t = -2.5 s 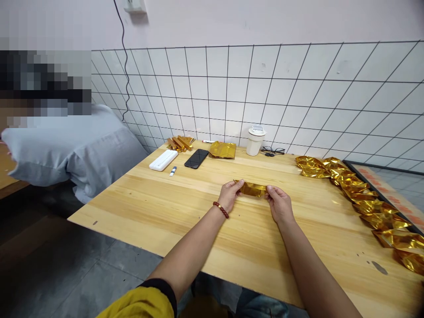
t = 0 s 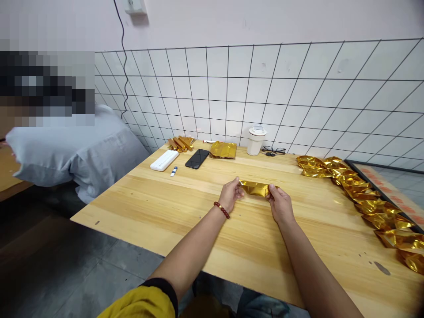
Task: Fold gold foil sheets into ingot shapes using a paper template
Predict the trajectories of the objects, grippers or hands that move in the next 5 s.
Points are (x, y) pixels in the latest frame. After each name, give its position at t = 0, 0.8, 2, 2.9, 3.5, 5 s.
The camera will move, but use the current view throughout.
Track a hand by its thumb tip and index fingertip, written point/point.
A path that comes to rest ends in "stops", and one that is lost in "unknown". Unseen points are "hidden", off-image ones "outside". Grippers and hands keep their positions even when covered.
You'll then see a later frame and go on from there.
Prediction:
left hand: (241, 176)/(240, 185) (249, 182)/(248, 188) (255, 188)/(254, 190) (253, 187)/(252, 190) stops
right hand: (270, 185)/(269, 193) (269, 186)/(268, 194) (259, 190)/(257, 192) (263, 190)/(262, 189) stops

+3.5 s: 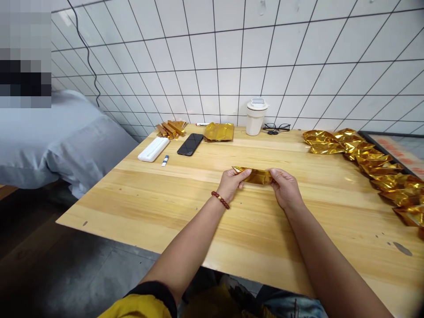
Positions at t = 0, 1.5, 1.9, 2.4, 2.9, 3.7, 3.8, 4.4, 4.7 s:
folded gold foil sheet: (257, 176) (256, 176) (255, 175) (255, 174) (255, 171) (250, 169) stops
left hand: (253, 171)/(252, 174) (252, 170)/(251, 175) (247, 167)/(243, 175) (245, 164)/(242, 174) (247, 167)/(244, 167) (242, 166)/(240, 159) stops
right hand: (271, 170)/(268, 171) (268, 171)/(265, 174) (269, 169)/(268, 174) (270, 168)/(271, 178) (268, 170)/(266, 171) (261, 174)/(260, 168) stops

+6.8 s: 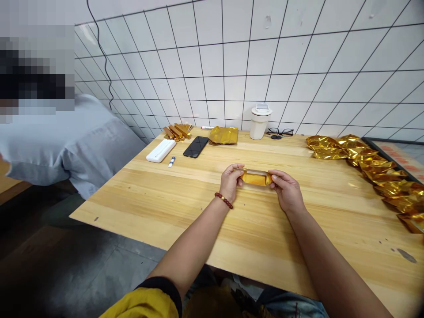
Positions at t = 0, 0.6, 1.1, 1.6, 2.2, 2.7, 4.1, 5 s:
left hand: (244, 172)/(244, 167) (246, 174)/(248, 172) (246, 173)/(249, 168) (251, 171)/(243, 161) (251, 169)/(249, 172) (256, 175)/(254, 175) (249, 169)/(251, 169) (251, 171)/(251, 172)
right hand: (272, 177)/(270, 172) (274, 176)/(273, 165) (270, 178)/(268, 172) (265, 177)/(265, 172) (267, 176)/(266, 170) (266, 177)/(265, 176) (271, 174)/(268, 180) (264, 178)/(263, 180)

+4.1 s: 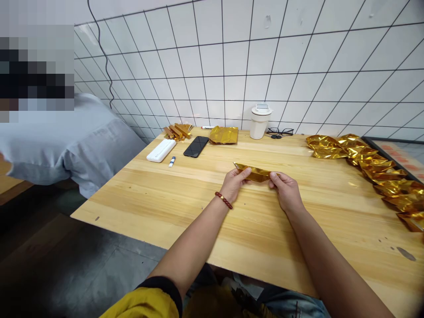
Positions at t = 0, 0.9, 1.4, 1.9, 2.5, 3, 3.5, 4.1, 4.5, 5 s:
folded gold foil sheet: (256, 174) (256, 178) (255, 178) (255, 177) (256, 178) (257, 171) (256, 166) (253, 166) (249, 168) (251, 169)
left hand: (249, 168)/(251, 168) (251, 170)/(251, 172) (247, 167)/(247, 171) (243, 167)/(243, 170) (244, 173)/(246, 167) (239, 164)/(244, 166) (245, 167)/(243, 168) (244, 166)/(240, 167) (259, 177)/(257, 175) (254, 172)/(252, 173)
right hand: (271, 173)/(268, 179) (265, 177)/(263, 179) (268, 176)/(266, 180) (271, 173)/(269, 179) (273, 177)/(270, 174) (270, 178)/(269, 171) (270, 174)/(268, 174) (268, 174)/(265, 177) (264, 176)/(262, 177) (261, 180)/(262, 184)

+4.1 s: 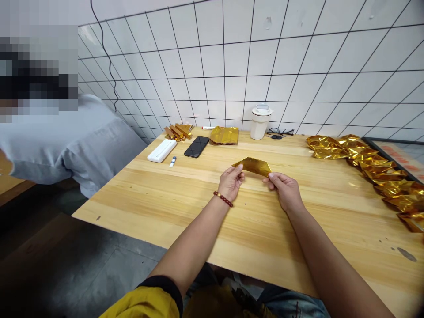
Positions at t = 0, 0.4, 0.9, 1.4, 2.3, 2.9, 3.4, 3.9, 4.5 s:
folded gold foil sheet: (254, 166) (250, 169) (251, 169) (253, 169) (248, 174) (246, 172) (250, 175) stops
left hand: (244, 166)/(241, 167) (260, 177)/(257, 175) (255, 172)/(252, 173) (247, 166)/(245, 169) (252, 169)/(251, 166) (251, 169)/(250, 167) (242, 165)/(243, 165) (240, 163)/(245, 165) (252, 169)/(250, 169)
right hand: (269, 174)/(266, 178) (265, 177)/(263, 177) (262, 180)/(263, 184) (264, 177)/(265, 182) (266, 182)/(257, 175) (260, 181)/(259, 182) (266, 176)/(265, 180) (269, 174)/(269, 177) (262, 178)/(264, 178)

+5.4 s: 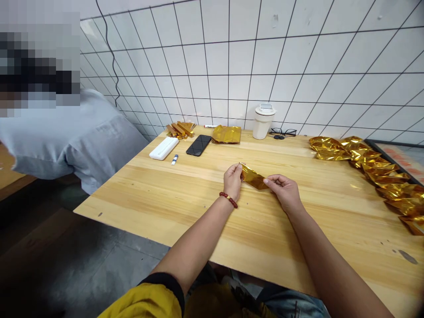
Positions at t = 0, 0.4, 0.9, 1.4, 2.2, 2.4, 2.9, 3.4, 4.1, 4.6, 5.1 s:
folded gold foil sheet: (253, 177) (255, 178) (260, 176) (261, 178) (259, 178) (259, 178) (267, 179) (268, 189) (251, 169) (249, 170) (247, 170)
left hand: (244, 163)/(245, 166) (246, 163)/(245, 167) (254, 168)/(252, 169) (261, 175)/(260, 174) (255, 170)/(255, 172) (253, 167)/(253, 170) (262, 177)/(259, 175) (273, 192)/(268, 194) (258, 173)/(254, 170) (261, 175)/(257, 173) (258, 173)/(254, 170)
right hand: (264, 180)/(266, 181) (266, 177)/(268, 179) (271, 175)/(272, 172) (268, 177)/(269, 177) (273, 174)/(271, 180) (273, 174)/(271, 179) (281, 171)/(282, 179) (276, 175)/(276, 174) (255, 188)/(258, 181) (268, 176)/(265, 181) (263, 181)/(267, 178)

